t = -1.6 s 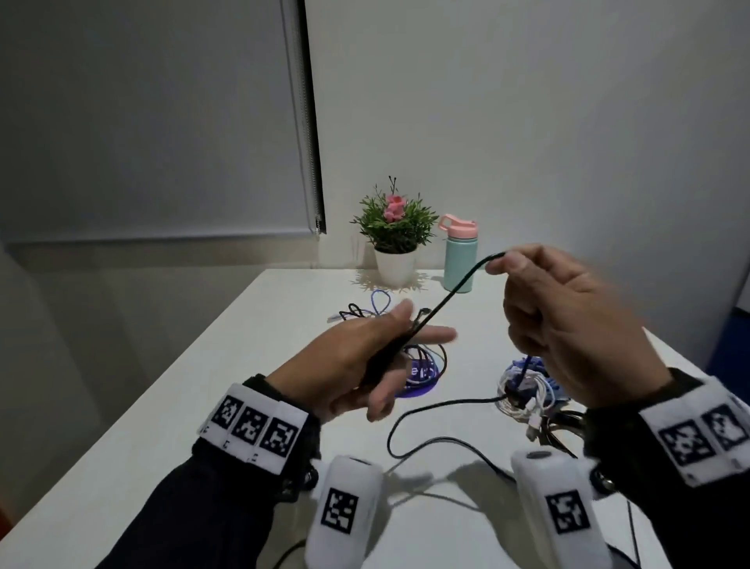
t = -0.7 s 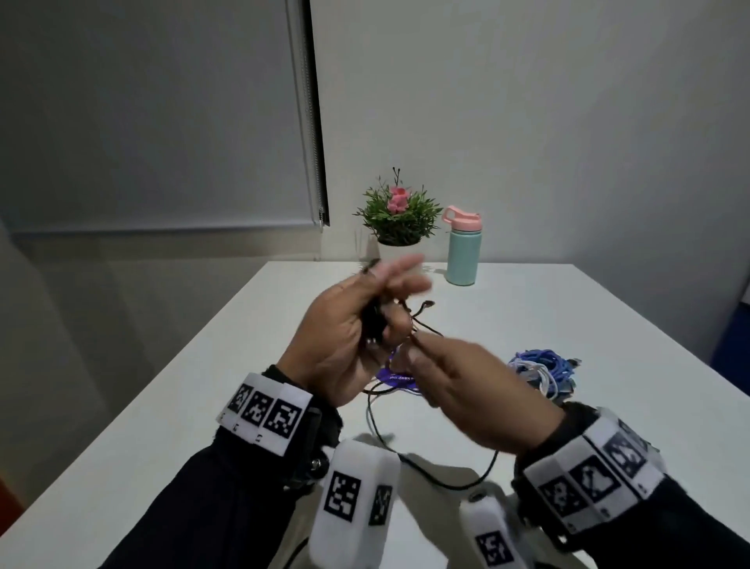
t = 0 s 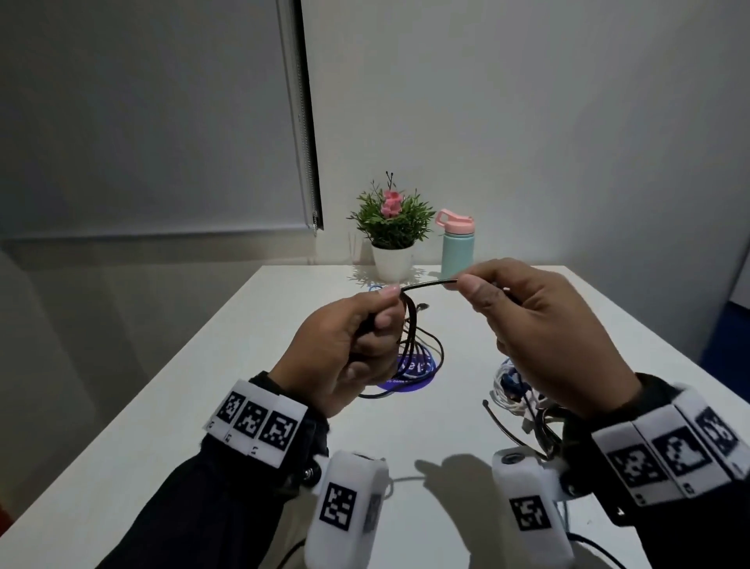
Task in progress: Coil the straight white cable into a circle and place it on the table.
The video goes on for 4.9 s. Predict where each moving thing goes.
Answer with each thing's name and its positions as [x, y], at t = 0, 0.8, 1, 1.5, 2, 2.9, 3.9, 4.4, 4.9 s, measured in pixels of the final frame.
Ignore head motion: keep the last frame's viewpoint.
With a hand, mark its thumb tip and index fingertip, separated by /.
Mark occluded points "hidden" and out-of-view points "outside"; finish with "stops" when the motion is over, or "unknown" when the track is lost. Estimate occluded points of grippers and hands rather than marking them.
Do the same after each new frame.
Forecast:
black cable: [405, 328] [400, 341] [418, 362] [421, 406] [425, 419] [426, 426] [433, 450] [437, 438] [436, 445]
left hand: [394, 287]/[380, 324] [410, 283]/[393, 358] [415, 288]/[421, 333] [397, 363]/[408, 391] [421, 398]/[419, 413] [424, 392]/[422, 411] [435, 408]/[410, 441] [418, 403]/[435, 421] [432, 412]/[439, 422]
right hand: [467, 277]/[450, 284] [412, 333]/[398, 292] [426, 317]/[410, 317] [415, 364]/[414, 370] [435, 401]/[426, 416] [421, 440]/[425, 442] [445, 387]/[457, 401] [444, 386]/[450, 427] [460, 390]/[454, 392]

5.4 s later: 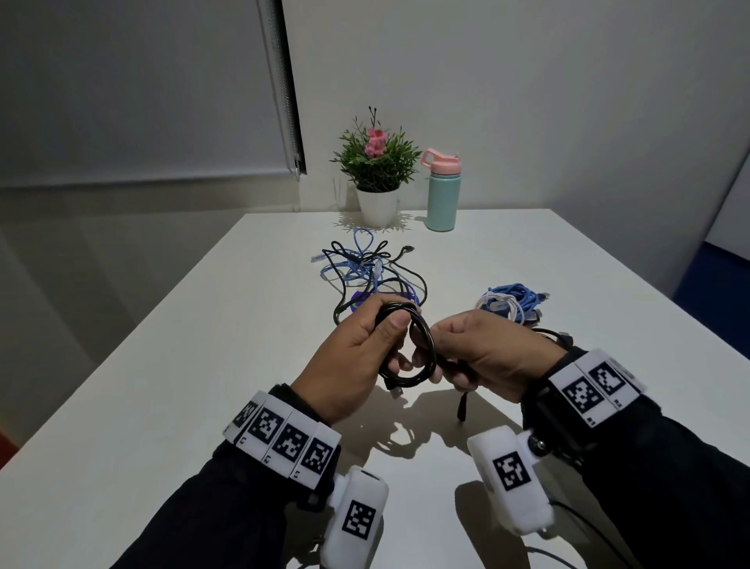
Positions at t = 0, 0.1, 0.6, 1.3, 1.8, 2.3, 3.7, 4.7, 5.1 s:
black cable: [407, 345] [407, 347] [398, 339] [392, 328] [403, 328] [399, 383] [392, 353] [405, 350] [394, 350]
left hand: [405, 312]/[416, 310] [402, 313]/[415, 323] [390, 308]/[398, 315] [382, 298]/[401, 304] [376, 291]/[383, 314] [409, 338]/[411, 372] [399, 331]/[398, 337] [406, 317]/[410, 326] [397, 310]/[398, 329]
right hand: [413, 335]/[416, 361] [411, 335]/[419, 355] [411, 336]/[414, 342] [405, 341]/[405, 339] [426, 302]/[418, 323] [404, 332]/[413, 362] [402, 357]/[395, 343] [425, 334]/[440, 351] [421, 326]/[427, 340]

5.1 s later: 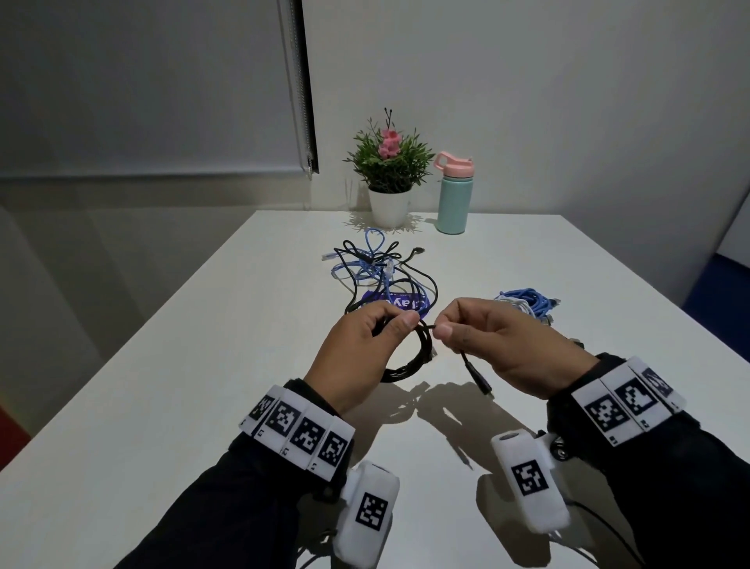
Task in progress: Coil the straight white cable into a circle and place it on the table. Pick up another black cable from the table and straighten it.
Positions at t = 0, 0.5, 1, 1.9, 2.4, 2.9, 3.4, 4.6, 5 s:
black cable: [407, 350] [407, 340] [403, 322] [495, 331] [501, 365] stops
black cable: [386, 273] [386, 273] [386, 273] [386, 273] [347, 274] [308, 230] [389, 336] [466, 355] [545, 323]
left hand: [412, 310]/[412, 329] [392, 292]/[399, 313] [379, 275]/[419, 293] [376, 319]/[387, 332] [333, 315]/[341, 315] [340, 295]/[340, 300] [361, 307]/[343, 283] [313, 318]/[315, 293] [257, 241]/[262, 216]
right hand: [436, 327]/[441, 340] [435, 328]/[424, 324] [433, 321]/[419, 308] [490, 334]/[511, 340] [402, 289]/[385, 272] [401, 146]/[389, 164] [448, 327]/[424, 359] [583, 274]/[573, 310] [735, 184]/[715, 241]

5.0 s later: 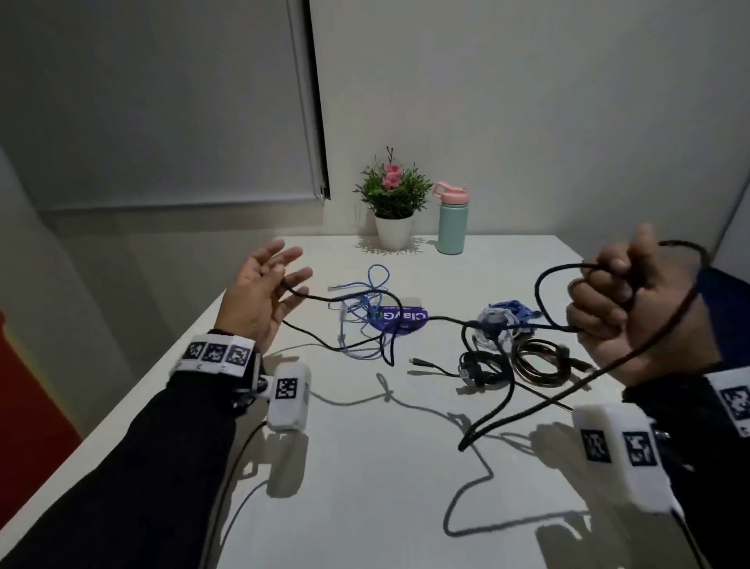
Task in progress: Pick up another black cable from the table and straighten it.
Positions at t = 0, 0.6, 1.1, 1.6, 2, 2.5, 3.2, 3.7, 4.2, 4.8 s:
black cable: [475, 328] [450, 367] [393, 388] [429, 356] [451, 318] [453, 476] [457, 475] [458, 466] [379, 380] [453, 347]
left hand: [280, 268]/[284, 248] [250, 234]/[258, 214] [335, 233]/[345, 173] [363, 248]/[358, 196] [345, 277]/[349, 306] [399, 275]/[385, 308] [354, 242]/[378, 239] [333, 213]/[357, 203] [343, 196]/[390, 193] [347, 191]/[392, 196]
right hand: [639, 225]/[620, 269] [544, 244]/[531, 279] [493, 328]/[452, 264] [433, 204]/[437, 236] [526, 132]/[521, 154] [402, 300]/[406, 296] [379, 318]/[397, 325] [371, 319]/[391, 321] [379, 262]/[384, 280] [385, 271]/[387, 284]

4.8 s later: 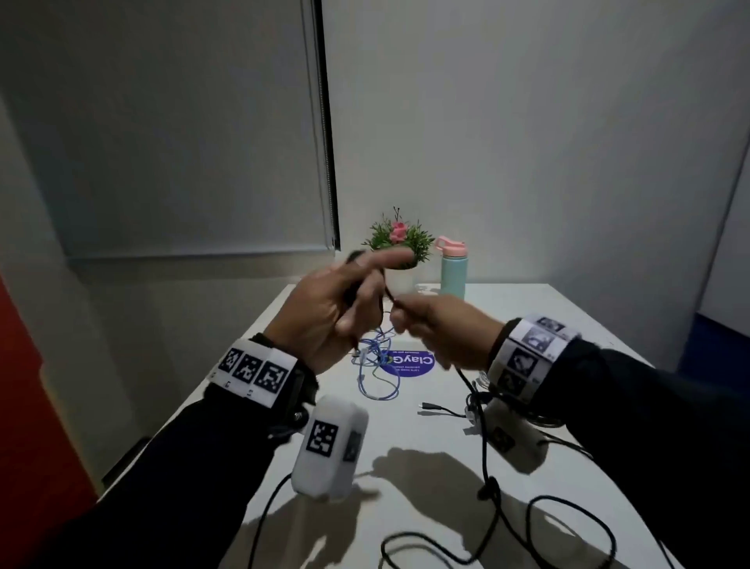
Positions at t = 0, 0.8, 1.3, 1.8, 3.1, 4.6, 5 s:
black cable: [463, 381] [356, 308] [381, 299] [345, 275] [379, 308] [415, 343] [432, 334]
left hand: [373, 257]/[408, 261] [357, 239]/[366, 234] [354, 261]/[382, 282] [300, 203]/[327, 196] [381, 289]/[388, 295] [407, 290]/[408, 336] [434, 323]/[434, 335]
right hand: [400, 319]/[402, 331] [361, 344]/[378, 369] [401, 320]/[398, 324] [413, 358]/[405, 360] [413, 287]/[434, 308] [421, 317]/[418, 339] [441, 307]/[442, 331]

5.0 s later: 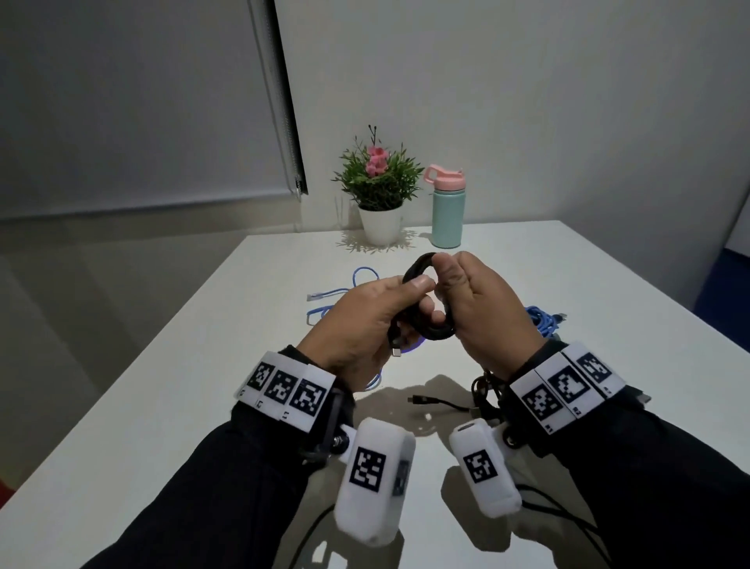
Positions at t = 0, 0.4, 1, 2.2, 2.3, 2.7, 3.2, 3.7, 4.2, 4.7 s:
black cable: [427, 297] [410, 306] [413, 294] [347, 277] [338, 277] [344, 288] [352, 287] [319, 279] [398, 301] [415, 322]
left hand: [428, 281]/[430, 298] [401, 245]/[391, 298] [403, 235]/[411, 281] [330, 230]/[335, 266] [319, 230]/[326, 265] [326, 241]/[344, 266] [331, 237]/[347, 265] [290, 240]/[309, 265] [378, 246]/[392, 280] [398, 283]/[408, 308]
right hand: [439, 256]/[440, 291] [446, 247]/[437, 249] [415, 291]/[409, 301] [445, 242]/[453, 262] [445, 246]/[439, 271] [437, 271]/[465, 299] [407, 309]/[399, 285] [458, 233]/[470, 265] [400, 307]/[398, 263] [425, 283]/[409, 284]

